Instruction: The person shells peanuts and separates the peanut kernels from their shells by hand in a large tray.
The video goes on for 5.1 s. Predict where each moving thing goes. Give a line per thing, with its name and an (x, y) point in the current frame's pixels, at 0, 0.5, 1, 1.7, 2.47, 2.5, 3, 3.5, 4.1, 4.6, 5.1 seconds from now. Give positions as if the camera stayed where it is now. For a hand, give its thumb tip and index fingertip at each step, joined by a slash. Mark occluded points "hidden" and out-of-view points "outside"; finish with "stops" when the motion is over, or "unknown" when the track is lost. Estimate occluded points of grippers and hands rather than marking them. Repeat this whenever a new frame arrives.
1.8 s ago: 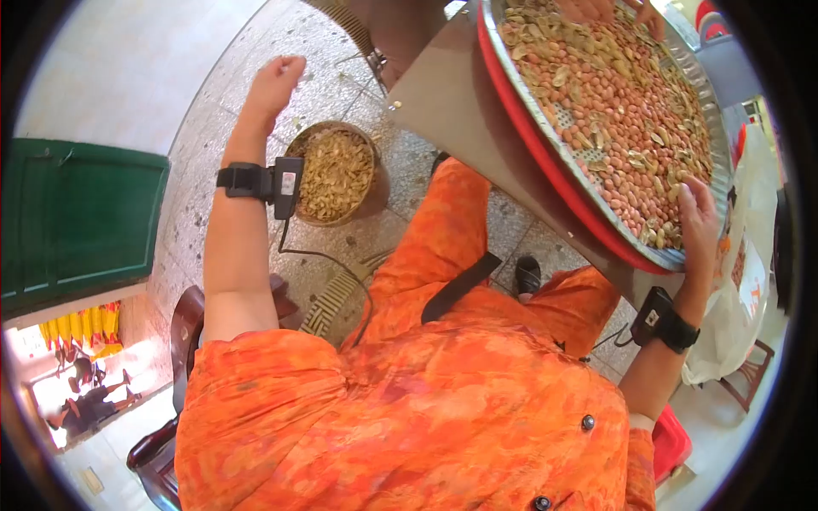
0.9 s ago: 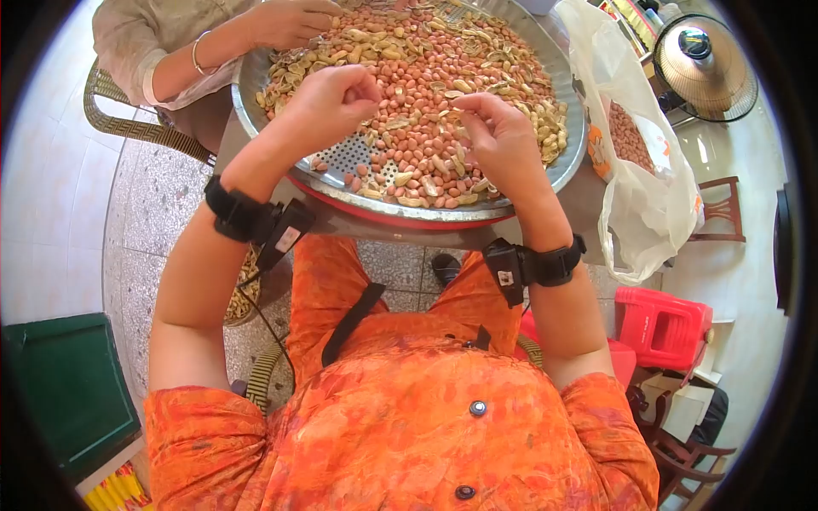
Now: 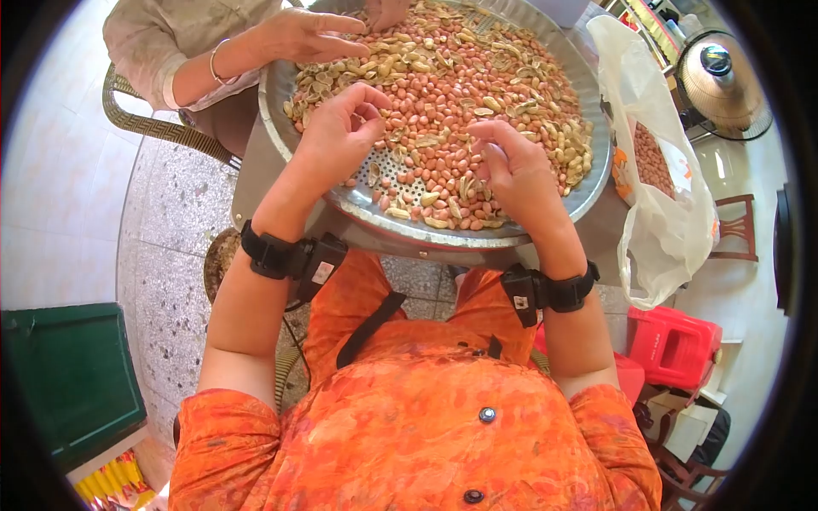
left hand: (381, 120)/(385, 107) (376, 131)/(387, 111) (401, 148)/(401, 141) (398, 150)/(393, 143) (400, 140)/(403, 135) (405, 146)/(407, 141) (421, 153)/(416, 145) (425, 143)/(420, 140) (419, 144)/(416, 138) (415, 153)/(412, 146) (414, 153)/(414, 144)
right hand: (495, 144)/(477, 128) (494, 158)/(474, 138) (482, 158)/(472, 143) (482, 159)/(471, 145) (463, 178)/(467, 154) (461, 184)/(466, 158) (465, 168)/(464, 167) (554, 118)/(555, 122) (454, 195)/(437, 175) (533, 127)/(525, 115) (490, 183)/(472, 168)

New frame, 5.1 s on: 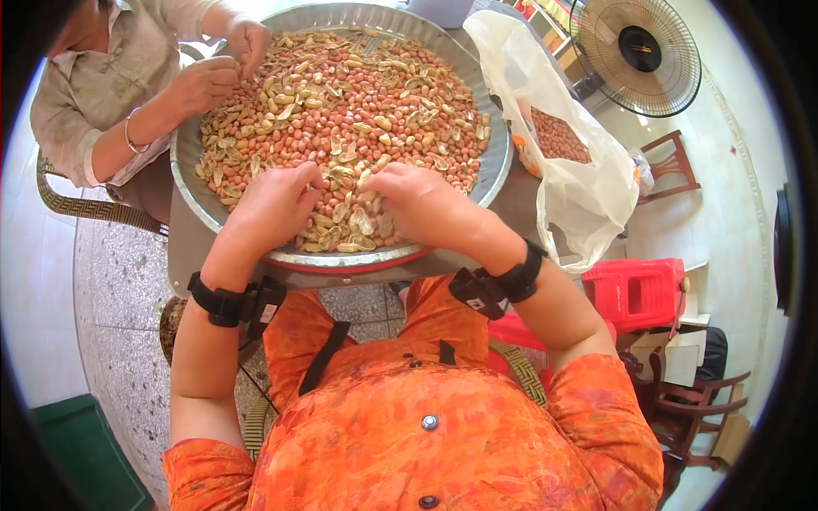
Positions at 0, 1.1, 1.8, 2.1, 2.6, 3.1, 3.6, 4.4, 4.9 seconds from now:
handful of peanut shells and pods: hidden hidden (342, 88) (330, 71) (325, 99) hidden hidden hidden hidden
left hand: (315, 189)/(314, 180) (314, 189)/(313, 181) (309, 184)/(309, 179) (312, 181)/(311, 177) (305, 163)/(301, 159) (215, 415)/(181, 388) (290, 472)/(274, 451) stops
right hand: (392, 199)/(372, 189) (371, 238)/(350, 197) (313, 59)/(307, 48) (347, 42)/(317, 42) (321, 72)/(307, 74) (338, 71)/(325, 65) (332, 125)/(315, 106) (336, 132)/(312, 112) (300, 181)/(287, 163)

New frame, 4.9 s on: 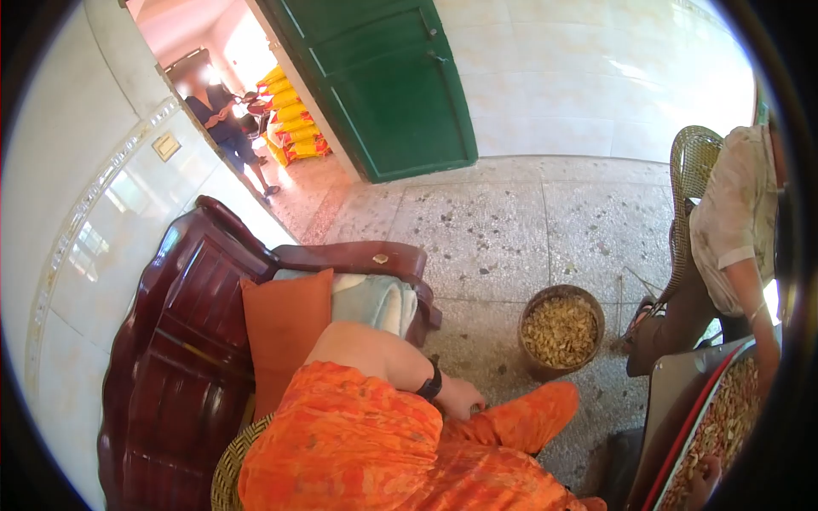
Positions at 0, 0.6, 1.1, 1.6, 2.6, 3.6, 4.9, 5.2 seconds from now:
right hand: (698, 467)/(709, 453) (710, 461)/(718, 450) (712, 463)/(720, 451) (715, 461)/(721, 449) (707, 465)/(719, 448) (718, 454)/(720, 449) unknown

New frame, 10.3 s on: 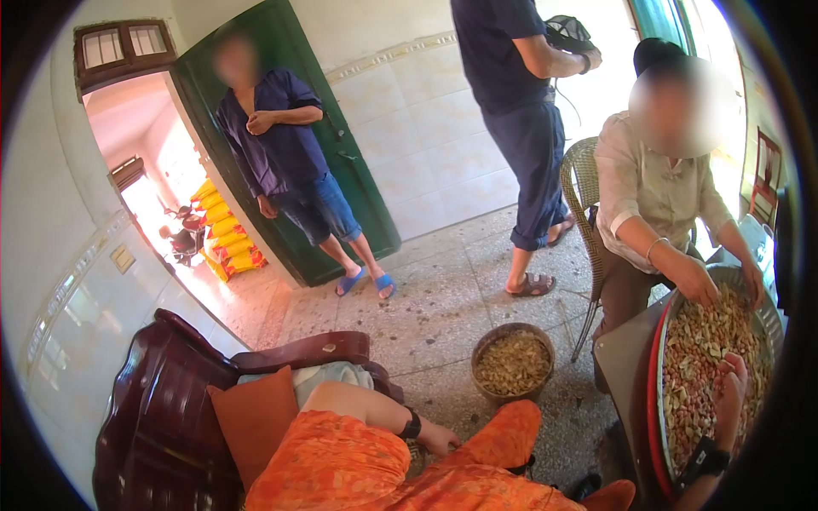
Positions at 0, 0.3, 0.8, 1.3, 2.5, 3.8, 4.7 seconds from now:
left hand: (449, 459)/(458, 446) (448, 459)/(459, 445) (446, 459)/(458, 446) (442, 454)/(462, 446) (751, 336)/(754, 327) (742, 329)/(746, 320) (758, 347)/(759, 346)
right hand: (728, 370)/(729, 353) (730, 370)/(733, 349) (740, 369)/(742, 354) (733, 354)/(735, 344) (756, 360)/(756, 355) (757, 364)/(752, 362) unknown

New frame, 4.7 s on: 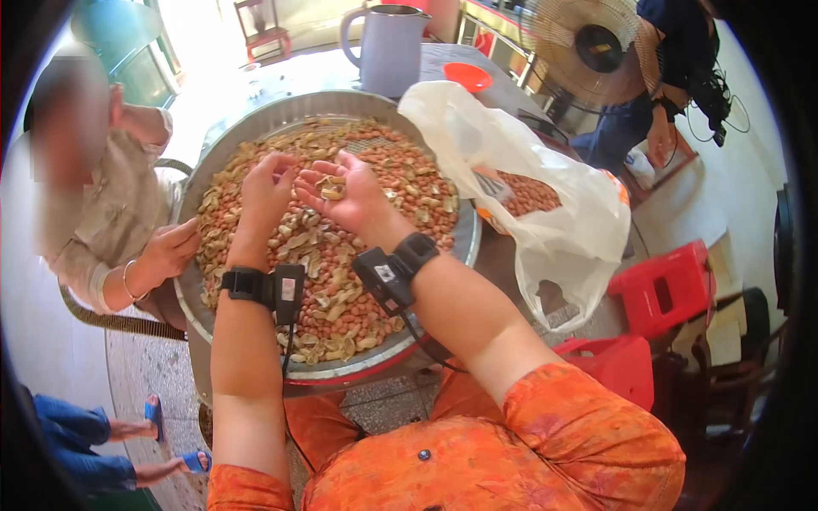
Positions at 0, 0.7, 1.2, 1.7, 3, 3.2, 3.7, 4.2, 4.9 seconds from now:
handful of peanut shells and pods: (332, 188) hidden hidden (336, 203) (340, 209) (343, 207) (351, 204) stops
left hand: (297, 167)/(299, 162) (297, 183)/(294, 178) (333, 213)/(330, 201) (314, 198)/(308, 193) (324, 186)/(332, 176) (314, 182)/(318, 170) (328, 210)/(329, 205) (290, 203)/(277, 189) (272, 188)/(274, 178)
right hand: (342, 152)/(322, 159) (330, 188)/(325, 180) (334, 171)/(331, 177) (336, 186)/(333, 183) (348, 169)/(329, 181) (355, 166)/(339, 180) (361, 176)/(354, 166) (348, 175)/(343, 170) (354, 164)/(338, 168)

